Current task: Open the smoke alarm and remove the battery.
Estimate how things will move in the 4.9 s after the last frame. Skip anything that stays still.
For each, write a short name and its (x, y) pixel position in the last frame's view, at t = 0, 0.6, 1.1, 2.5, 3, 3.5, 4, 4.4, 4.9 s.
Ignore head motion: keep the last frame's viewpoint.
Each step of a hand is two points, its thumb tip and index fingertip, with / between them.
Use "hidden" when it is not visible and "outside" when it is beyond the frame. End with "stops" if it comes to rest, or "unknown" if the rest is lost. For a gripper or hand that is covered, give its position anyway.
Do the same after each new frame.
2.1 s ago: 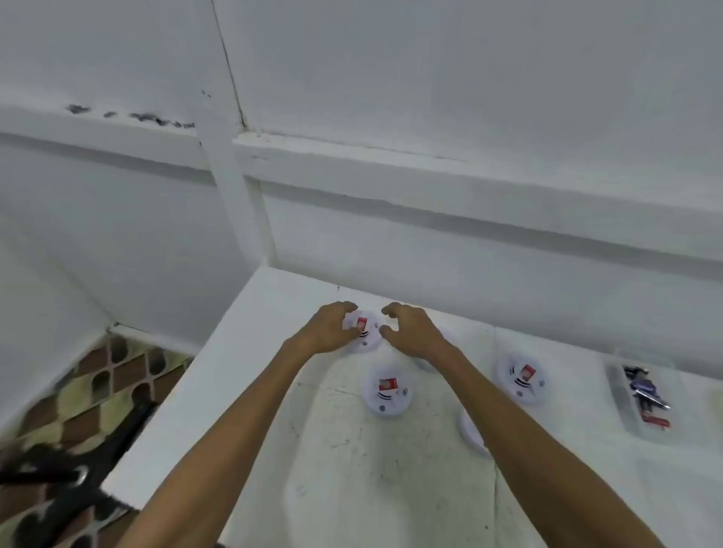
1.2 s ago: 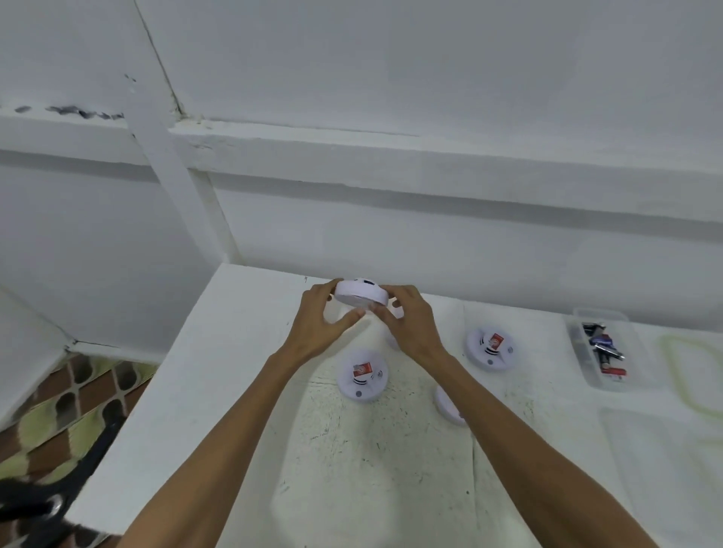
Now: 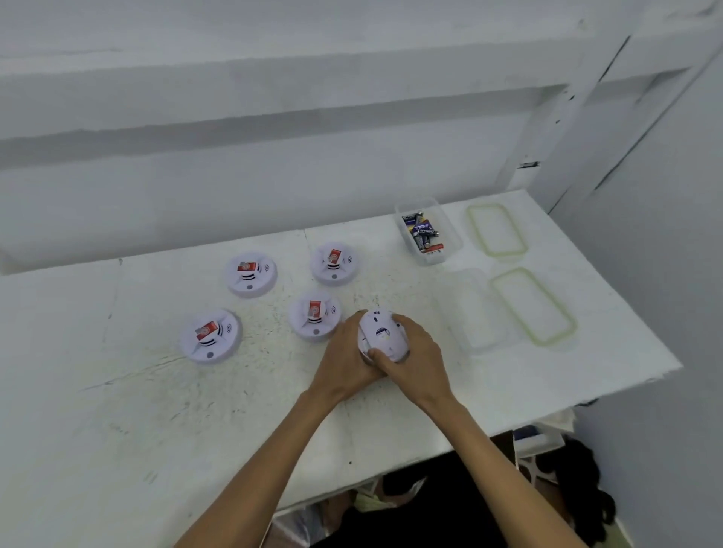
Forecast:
round white smoke alarm: (382, 338) (374, 342) (373, 339) (375, 335) (382, 332) (383, 331) (378, 329) (388, 324) (389, 318)
white plastic cover plate: (383, 333) (376, 337) (387, 318) (414, 326) (413, 326) (413, 326) (413, 326) (416, 329) (420, 333)
blue and yellow battery: hidden hidden (367, 325) (374, 319) (378, 316) (381, 316) (386, 317) (396, 318) (403, 315)
blue and yellow battery: hidden hidden (366, 332) (374, 326) (376, 324) (380, 323) (381, 323) (389, 320) (396, 316)
left hand: (400, 351)/(385, 319) (397, 362)/(364, 302) (394, 356)/(357, 315) (389, 364)/(359, 311) (386, 356)/(359, 306) (399, 353)/(366, 310) (384, 355)/(366, 310) (398, 342)/(375, 300) (402, 337)/(377, 297)
right hand: (371, 351)/(393, 316) (371, 354)/(389, 320) (393, 327)/(403, 301) (417, 344)/(429, 323) (381, 334)/(396, 308) (381, 333)/(401, 311) (415, 341)/(419, 324) (391, 334)/(400, 310) (409, 316)/(406, 303)

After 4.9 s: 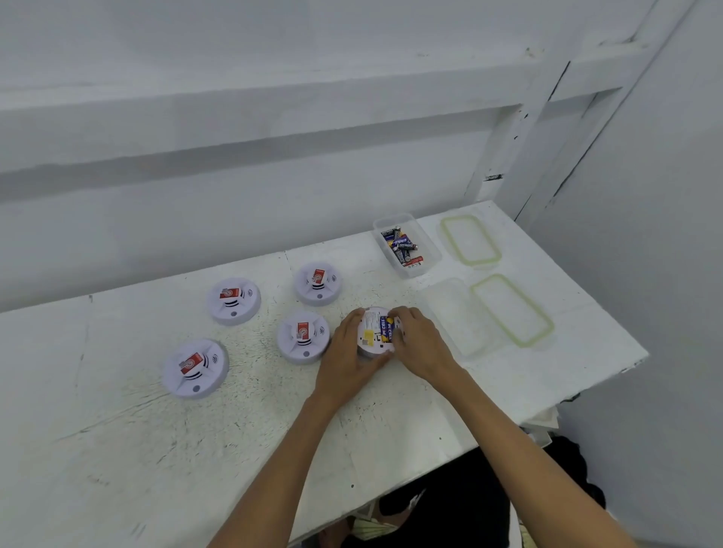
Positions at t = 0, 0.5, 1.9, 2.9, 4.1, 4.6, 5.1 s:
blue and yellow battery: (391, 328) (390, 328) (440, 300) (428, 302) hidden (426, 304) (426, 304)
right hand: (397, 328)/(392, 315) (396, 312)/(396, 313) (445, 290)/(444, 284) (437, 296)/(431, 290) (394, 328)/(399, 327) (398, 334)/(393, 326) (393, 338)/(389, 332)

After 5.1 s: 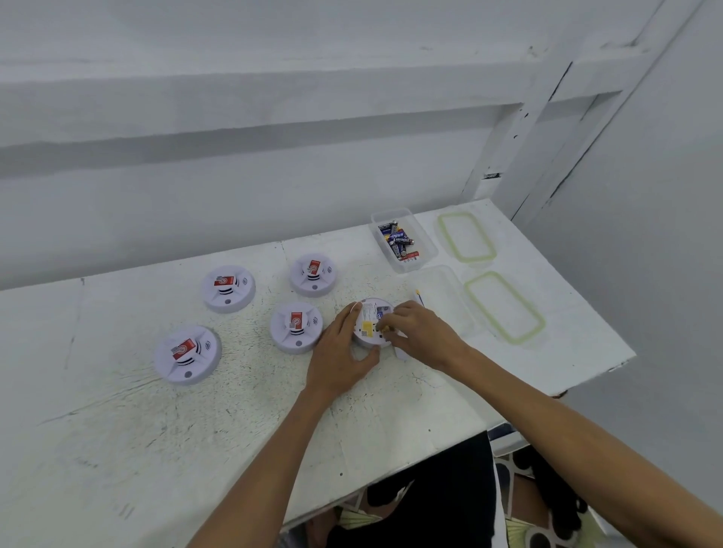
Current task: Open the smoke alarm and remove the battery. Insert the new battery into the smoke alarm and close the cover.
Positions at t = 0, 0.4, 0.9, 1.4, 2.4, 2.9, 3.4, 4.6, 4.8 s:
blue and yellow battery: (382, 318) (409, 283) (429, 300) stops
black and silver battery: hidden hidden hidden hidden hidden (405, 240) (382, 285) (378, 302) (380, 302)
left hand: (379, 346)/(357, 306) (378, 346)/(357, 305) (378, 346)/(356, 305) (379, 345)/(355, 305) (372, 329)/(351, 297) stops
right hand: (386, 330)/(383, 324) (415, 293)/(409, 283) (439, 310)/(435, 304) (436, 298)/(430, 298) (405, 249)/(386, 234) (411, 241)/(404, 229) (382, 274)/(380, 263) (380, 297)/(385, 304) (377, 297)/(378, 292)

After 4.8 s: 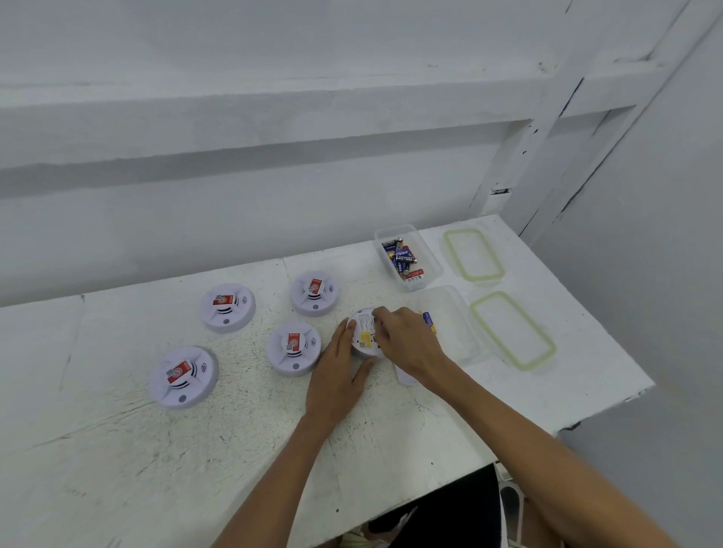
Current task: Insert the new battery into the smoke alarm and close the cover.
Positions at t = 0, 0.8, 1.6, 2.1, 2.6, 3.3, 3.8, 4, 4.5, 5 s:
white plastic cover plate: (406, 376) (406, 376) (406, 376) (406, 376) (406, 376) hidden hidden hidden hidden (399, 350)
black and silver battery: (381, 324) (386, 325) (386, 326) (388, 327) (390, 328) (382, 323) (367, 325) (362, 327) stops
black and silver battery: hidden hidden (415, 261) (379, 324) (383, 329) (377, 327) (366, 331) stops
left hand: (373, 354)/(351, 320) (373, 352)/(352, 317) (374, 353)/(352, 318) (374, 352)/(351, 320) (371, 353)/(351, 319) (378, 358)/(344, 322) (377, 367)/(347, 324) (381, 365)/(349, 326) (381, 365)/(362, 329) (382, 362)/(357, 329)
right hand: (379, 319)/(379, 313) (406, 271)/(411, 262) (420, 253)/(417, 252) (372, 324)/(379, 323) (382, 341)/(381, 317) (384, 341)/(387, 337) (385, 328)/(381, 324) (379, 326)/(383, 320) (384, 335)/(384, 322) (395, 355)/(405, 334)

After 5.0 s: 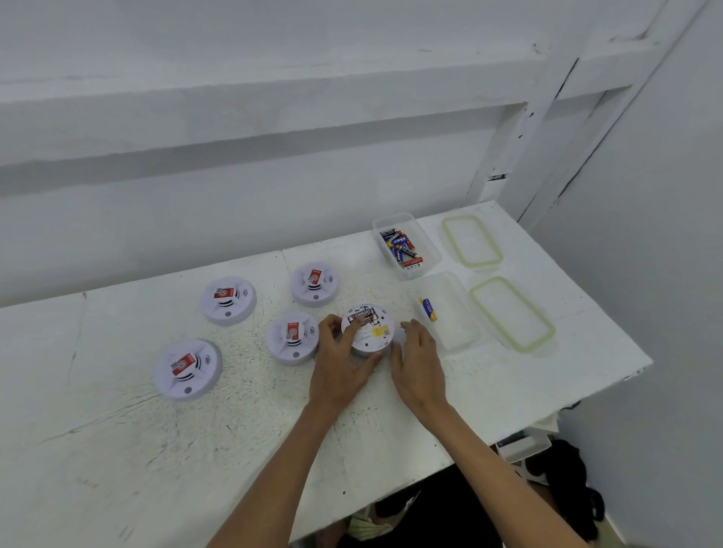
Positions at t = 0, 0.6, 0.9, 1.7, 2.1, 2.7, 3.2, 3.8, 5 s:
white plastic cover plate: (400, 337) (410, 336) (385, 323) (363, 326) (367, 324) (367, 325) hidden hidden hidden
left hand: (384, 349)/(359, 318) (380, 346)/(338, 313) (376, 348)/(345, 312) (380, 353)/(346, 319) (379, 353)/(346, 318) (380, 352)/(348, 319) (370, 343)/(351, 316) (374, 346)/(349, 311) (374, 346)/(352, 310)
right hand: (396, 342)/(406, 322) (410, 338)/(411, 322) (386, 327)/(384, 306) (364, 334)/(376, 300) (360, 336)/(385, 303) (368, 328)/(385, 305) (387, 334)/(392, 318) (392, 323)/(381, 328) (391, 327)/(382, 326)

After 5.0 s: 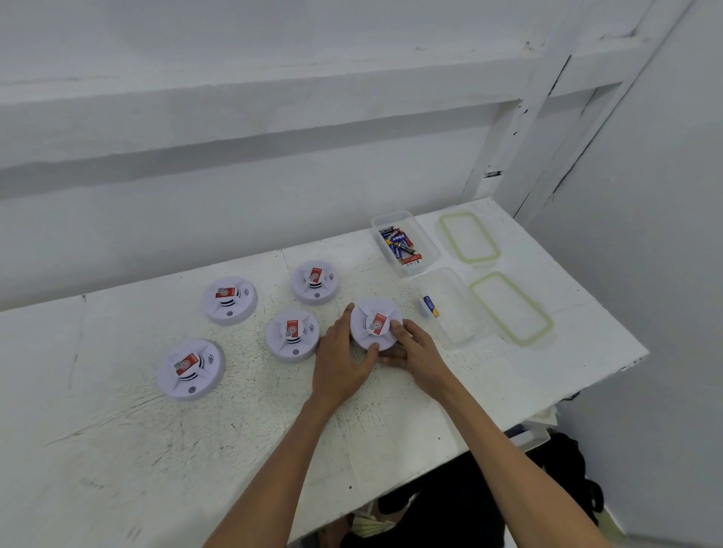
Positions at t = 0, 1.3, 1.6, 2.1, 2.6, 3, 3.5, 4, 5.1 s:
round white smoke alarm: (376, 324) (377, 325) (377, 325) (377, 325) (376, 326) (375, 325) (376, 321) (276, 285) (130, 325)
left hand: (376, 342)/(353, 307) (354, 331)/(347, 308) (353, 331)/(346, 308) (351, 331)/(349, 307) (354, 331)/(347, 309) (354, 330)/(348, 308) (356, 326)/(349, 306) (250, 292)/(245, 271) (155, 331)/(118, 331)
right hand: (393, 322)/(384, 322) (394, 323)/(384, 324) (394, 323)/(385, 325) (394, 323)/(384, 325) (394, 323)/(385, 325) (394, 323)/(384, 324) (393, 318)/(383, 322) (293, 274)/(284, 285) (168, 321)/(170, 323)

